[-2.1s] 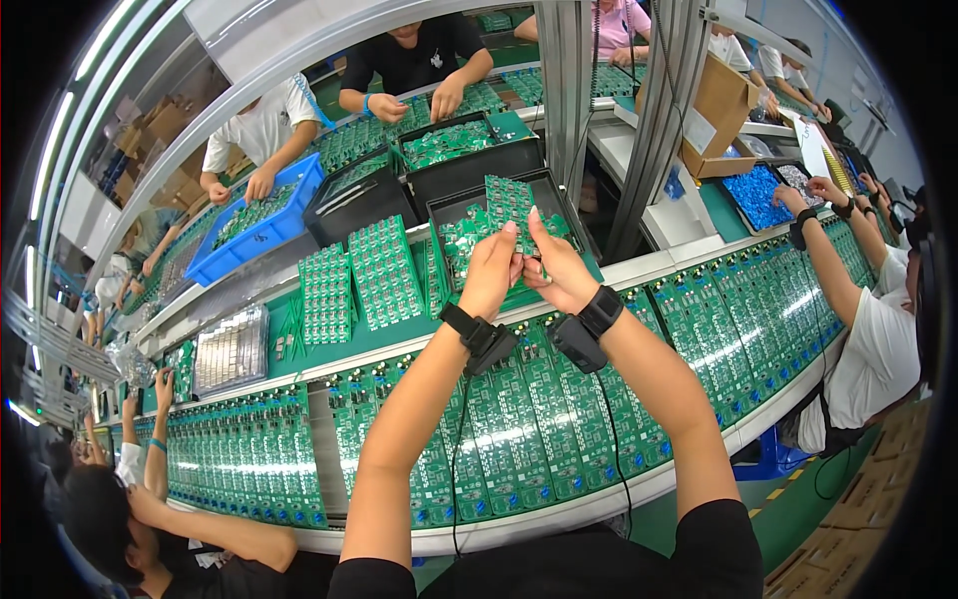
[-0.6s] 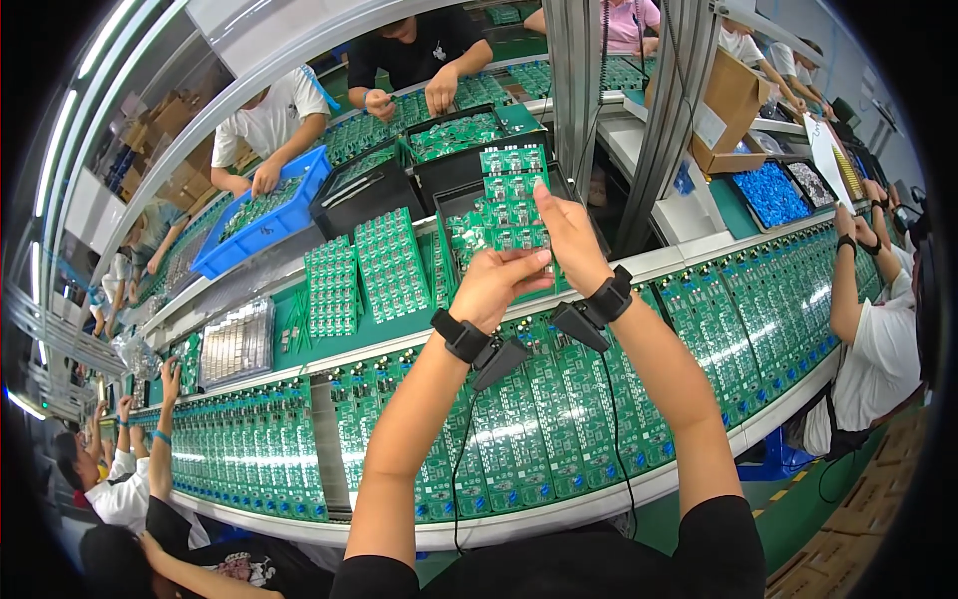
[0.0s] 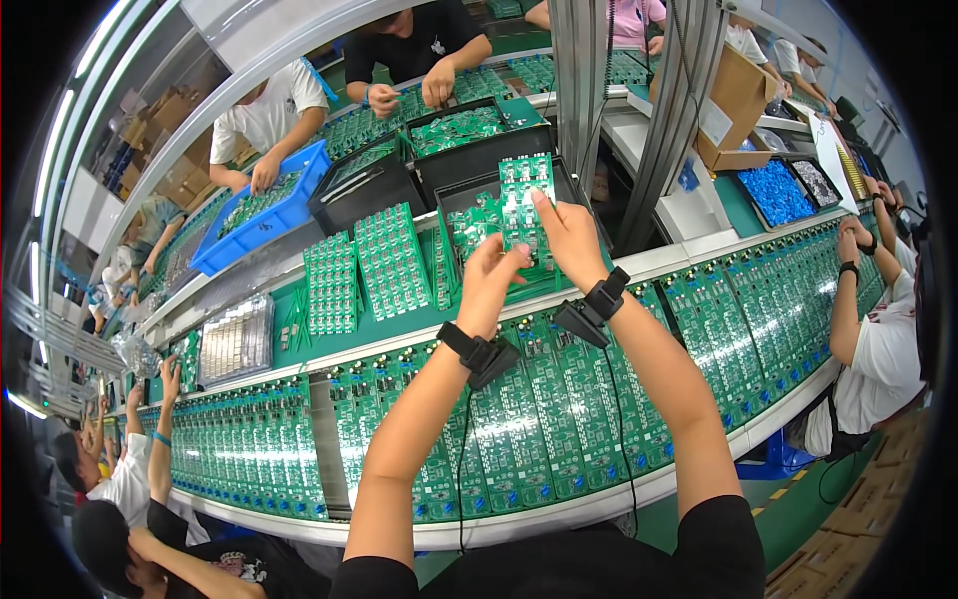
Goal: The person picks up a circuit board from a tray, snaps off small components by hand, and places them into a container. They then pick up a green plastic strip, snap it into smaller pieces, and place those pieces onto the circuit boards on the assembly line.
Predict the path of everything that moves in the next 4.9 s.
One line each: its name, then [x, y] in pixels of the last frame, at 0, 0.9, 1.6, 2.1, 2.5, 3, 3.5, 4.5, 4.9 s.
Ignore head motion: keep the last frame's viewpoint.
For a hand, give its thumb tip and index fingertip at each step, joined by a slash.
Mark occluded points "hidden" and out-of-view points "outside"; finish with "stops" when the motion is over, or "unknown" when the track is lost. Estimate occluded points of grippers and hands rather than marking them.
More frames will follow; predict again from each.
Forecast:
green circuit board panel: [527, 202] [523, 208] [512, 193] [523, 192] [535, 175] [508, 196] [525, 199] [495, 210] [508, 204]
left hand: [526, 246]/[527, 245] [505, 229]/[513, 233] [512, 217]/[509, 237] [504, 213]/[511, 234] [499, 221]/[493, 217] [501, 211]/[502, 228] [491, 209]/[494, 223] [505, 215]/[511, 249] [499, 203]/[505, 239]
right hand: [533, 198]/[552, 234] [524, 208]/[548, 241] [514, 197]/[537, 230] [525, 189]/[525, 223] [528, 187]/[532, 214] [523, 204]/[518, 225] [528, 202]/[525, 217] [523, 217]/[521, 237] [532, 211]/[525, 227]

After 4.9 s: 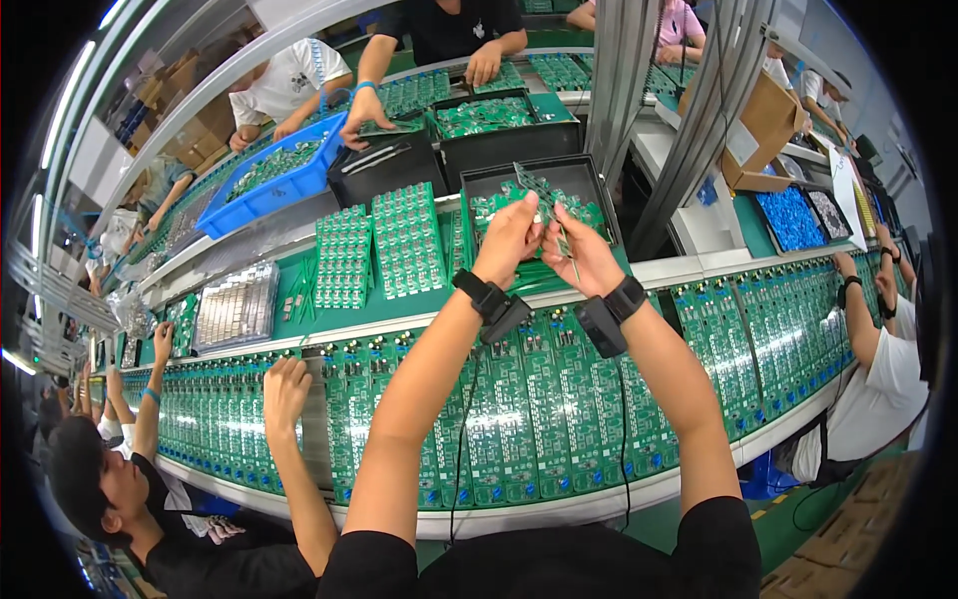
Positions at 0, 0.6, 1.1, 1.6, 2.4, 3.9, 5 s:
green circuit board panel: [537, 198] [523, 205] [547, 200] [546, 205] [564, 212] [546, 223] [547, 216]
thin green edge strip: hidden hidden hidden [581, 278] [569, 278] [562, 287] [557, 275]
left hand: [529, 195]/[530, 232] [538, 211]/[545, 244] [561, 221]/[554, 245] [509, 196]/[515, 223] [501, 187]/[516, 219] [537, 191]/[550, 213] [536, 198]/[543, 232]
right hand: [561, 207]/[552, 222] [556, 216]/[549, 242] [571, 221]/[575, 256] [572, 220]/[569, 256] [552, 213]/[550, 224] [548, 199]/[533, 218] [558, 189]/[550, 223]

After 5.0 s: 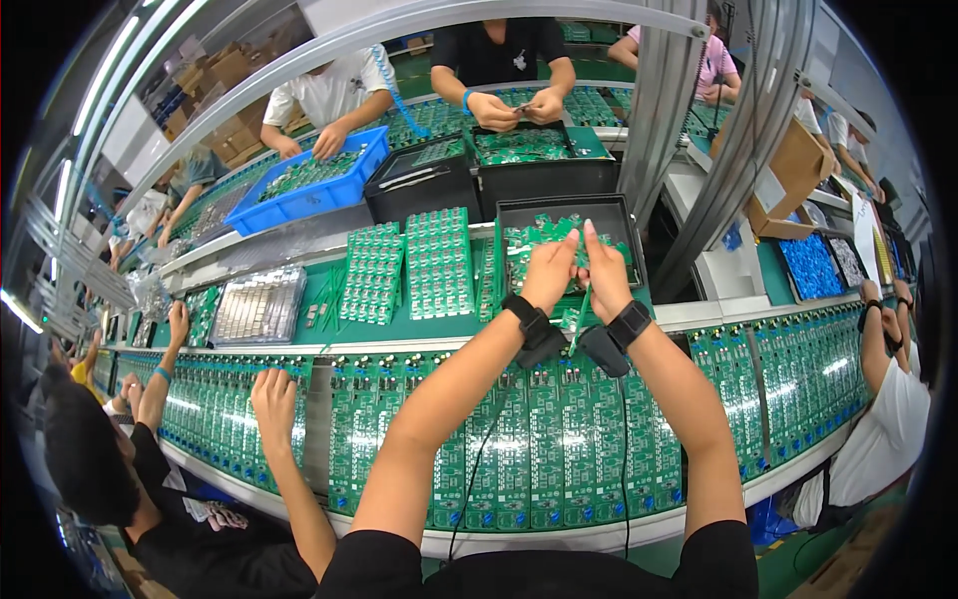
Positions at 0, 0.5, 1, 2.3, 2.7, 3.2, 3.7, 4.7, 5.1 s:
green circuit board panel: [578, 252] [588, 260] [585, 273] [578, 271] [586, 284] [604, 294] [602, 288] hidden hidden
thin green edge strip: [582, 310] [601, 299] [593, 306] [592, 305] [596, 305] [611, 319] [608, 274] [566, 344] hidden
left hand: [569, 233]/[573, 266] [570, 230]/[558, 242] [580, 246]/[581, 252] [567, 256]/[573, 258] [572, 265]/[576, 265] [582, 259]/[601, 252] [547, 229]/[553, 227] [565, 328]/[618, 372] [559, 421]/[592, 475]
right hand: [591, 225]/[581, 258] [595, 225]/[585, 257] [592, 251]/[576, 261] [591, 258]/[578, 273] [585, 253]/[582, 283] [606, 247]/[601, 294] [605, 221]/[605, 257] [565, 400]/[579, 403] [542, 507]/[559, 500]

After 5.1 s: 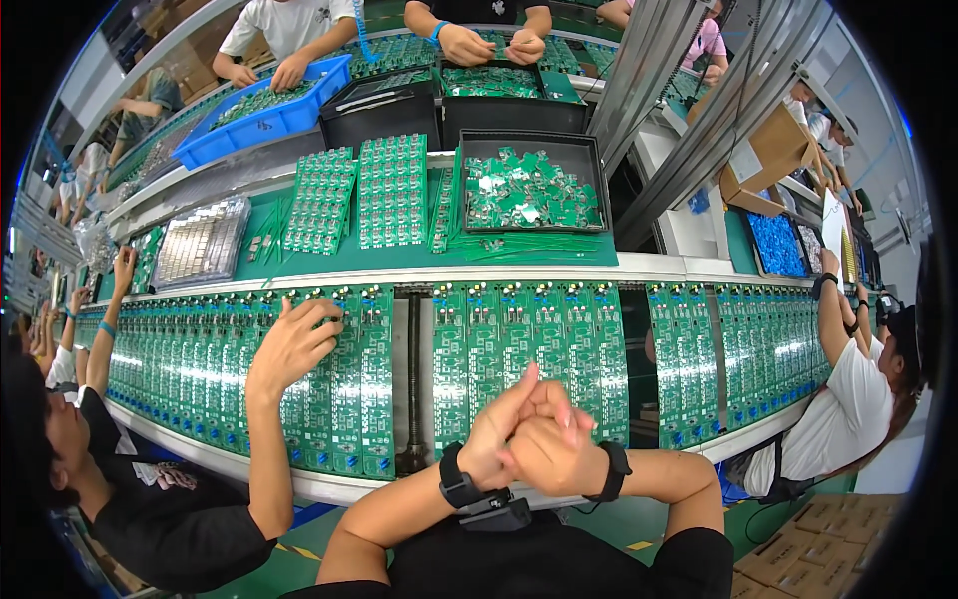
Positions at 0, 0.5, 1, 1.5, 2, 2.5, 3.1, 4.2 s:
small green circuit board: hidden hidden [480, 377] [469, 378] [452, 356] [463, 365] [487, 380] [484, 372]
left hand: [521, 360]/[557, 422] [434, 338]/[441, 374] [483, 375]/[485, 359] [476, 378]/[481, 346] [455, 362]/[461, 342] [463, 369]/[468, 354] [483, 385]/[488, 372] [481, 378]/[489, 364]
right hand: [501, 456]/[519, 449] [586, 267]/[596, 265] [565, 246]/[577, 243] [506, 251]/[506, 238] [502, 253]/[507, 237] [527, 233]/[536, 226] [515, 236]/[514, 230] [527, 220]/[522, 211]

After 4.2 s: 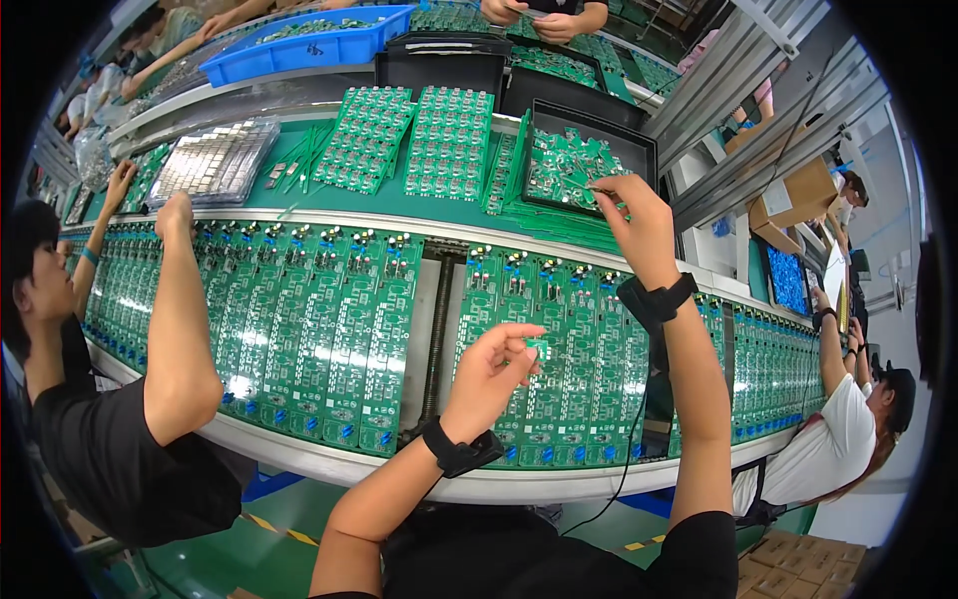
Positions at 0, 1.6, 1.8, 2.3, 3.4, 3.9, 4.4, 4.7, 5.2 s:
small green circuit board: [536, 347] hidden hidden hidden hidden [637, 244] [586, 303] [579, 297] [574, 297]
small green circuit board: hidden hidden hidden hidden hidden hidden [565, 307] [522, 323] [520, 331]
left hand: [533, 353]/[542, 339] [625, 202]/[683, 265] [623, 247]/[698, 335] [646, 281]/[684, 398] [544, 182]/[544, 183] [564, 177]/[560, 166] [570, 313]/[572, 289] [522, 332]/[525, 308] [520, 336]/[523, 318]
right hand: [598, 200]/[596, 190] [628, 284]/[627, 286] [625, 343]/[628, 339] [606, 400]/[610, 393] [618, 228]/[623, 225] [646, 246]/[635, 234] [596, 307]/[593, 296] [590, 307]/[586, 299] [583, 311]/[582, 303]

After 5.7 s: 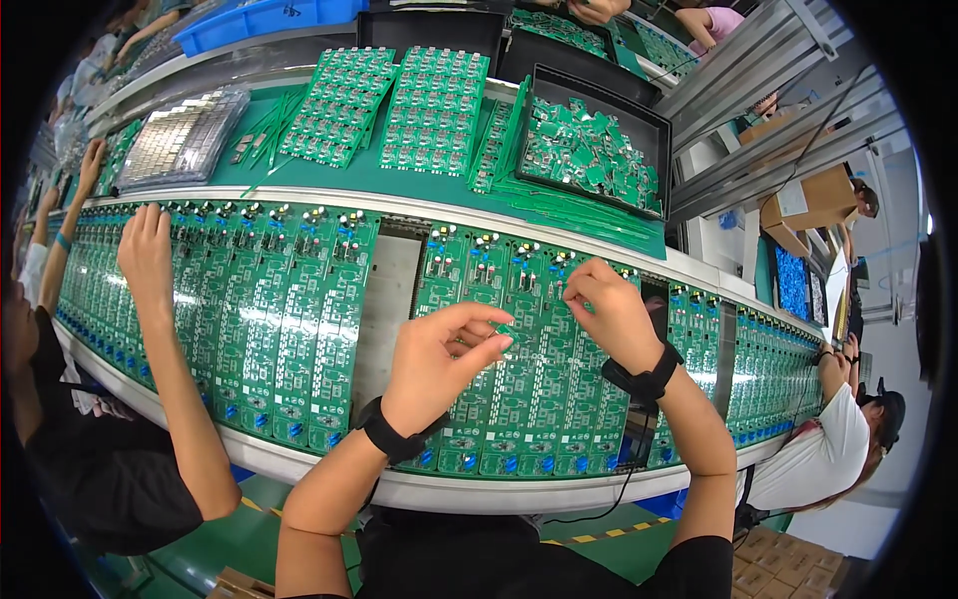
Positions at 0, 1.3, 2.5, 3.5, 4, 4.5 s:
small green circuit board: [504, 329] [524, 255] [520, 281] [532, 283] hidden hidden
small green circuit board: hidden hidden [630, 154] [622, 235] [639, 272] [654, 293]
left hand: [500, 344]/[505, 318] [532, 266]/[539, 247] [523, 290]/[534, 275] [525, 292]/[536, 276] [540, 286]/[550, 259] [550, 160]/[548, 138]
right hand: [575, 303]/[574, 295] [604, 170]/[624, 157] [630, 163]/[631, 154] [628, 240]/[620, 231] [649, 271]/[639, 262] [653, 296]/[657, 286]

